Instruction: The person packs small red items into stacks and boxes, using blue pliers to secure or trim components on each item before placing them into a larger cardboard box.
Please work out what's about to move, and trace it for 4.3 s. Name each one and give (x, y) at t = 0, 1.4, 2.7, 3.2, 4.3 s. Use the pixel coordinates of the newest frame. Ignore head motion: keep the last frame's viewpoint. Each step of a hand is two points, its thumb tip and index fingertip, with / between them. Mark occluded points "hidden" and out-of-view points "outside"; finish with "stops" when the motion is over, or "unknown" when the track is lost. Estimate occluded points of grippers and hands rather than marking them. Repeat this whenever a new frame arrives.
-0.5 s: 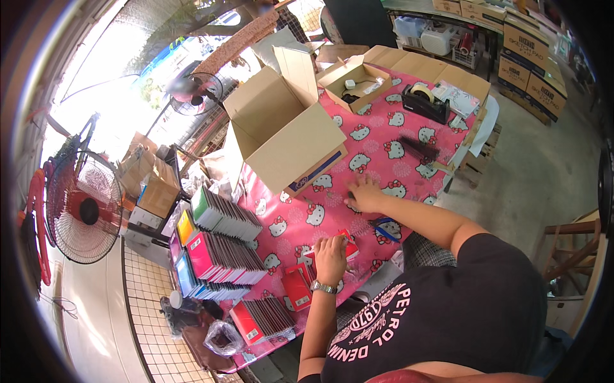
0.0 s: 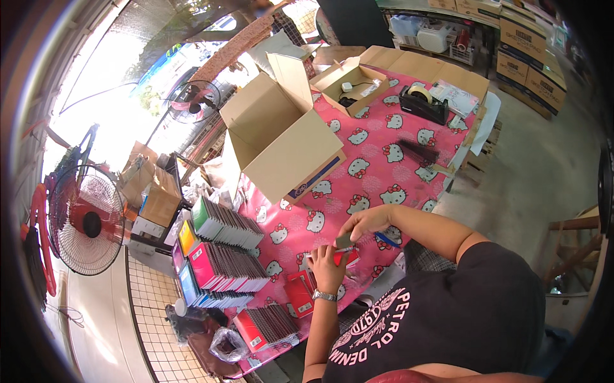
dark green rubbing pad: (343, 241) (340, 230) (330, 236) (323, 242) (360, 188)
red spiral notebook: (343, 257) (342, 251) (333, 249) (335, 246) (331, 241)
left hand: (348, 254)/(335, 247) (347, 252)/(334, 246) (329, 251)/(321, 246) (325, 250)/(319, 243) (316, 252)/(312, 249)
right hand: (350, 239)/(338, 237) (349, 237)/(344, 237) (332, 246)/(332, 235) (339, 241)/(330, 239) (383, 243)/(380, 220)

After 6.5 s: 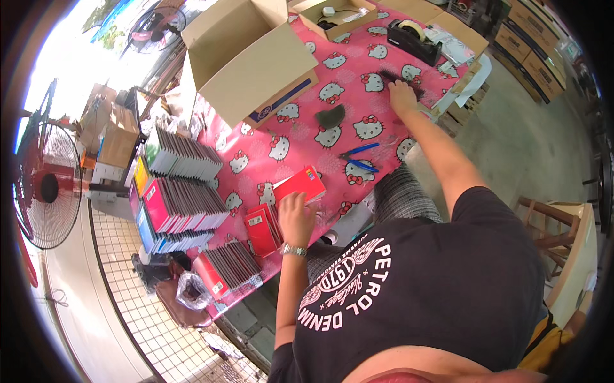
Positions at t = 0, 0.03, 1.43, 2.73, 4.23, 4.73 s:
dark green rubbing pad: (330, 117) (330, 117) (330, 117) (327, 120) (305, 162) (293, 171)
thin black spiral coil: (398, 84) (398, 84) (308, 169) (298, 173) (315, 172) (310, 174)
left hand: (301, 207)/(295, 199) (312, 201)/(309, 192) (308, 171)/(296, 159) (304, 176)/(296, 174) (300, 183)/(289, 177) (292, 185)/(284, 178)
right hand: (388, 93)/(391, 86) (390, 94)/(392, 86) (316, 168)/(307, 165) (323, 133)/(324, 111) (311, 164)/(296, 164) (302, 174)/(290, 173)

